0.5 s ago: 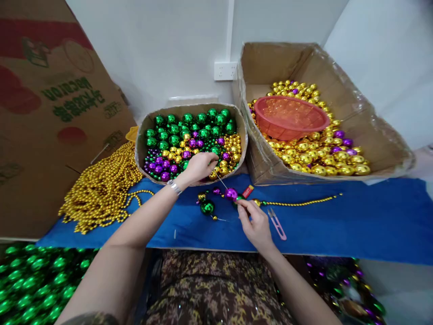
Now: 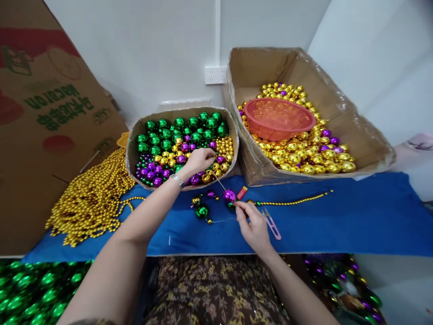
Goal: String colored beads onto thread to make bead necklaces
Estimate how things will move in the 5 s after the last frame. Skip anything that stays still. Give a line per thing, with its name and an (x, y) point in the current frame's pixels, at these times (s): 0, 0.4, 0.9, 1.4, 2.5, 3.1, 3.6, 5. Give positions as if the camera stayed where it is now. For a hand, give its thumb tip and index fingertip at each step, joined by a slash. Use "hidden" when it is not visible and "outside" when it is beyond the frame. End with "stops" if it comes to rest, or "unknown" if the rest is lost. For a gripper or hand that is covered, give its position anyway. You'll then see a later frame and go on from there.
needle with large purple bead: (229, 195) (223, 198) (222, 199) (222, 199) (220, 199) (217, 194) (214, 206) (213, 224)
small green bead: hidden (203, 174) (200, 175) (199, 178) (207, 185) (209, 242) hidden (187, 212)
left hand: (213, 160)/(216, 158) (202, 171)/(204, 171) (200, 173)/(200, 173) (199, 175)/(201, 170) (207, 180)/(206, 171) (211, 215)/(213, 208) (215, 240)/(212, 238) (187, 210)/(189, 203)
right hand: (238, 208)/(233, 205) (234, 212)/(228, 207) (232, 212)/(226, 207) (233, 212)/(226, 208) (231, 212)/(224, 208) (226, 202)/(221, 198) (224, 215)/(219, 211) (225, 234)/(219, 230)

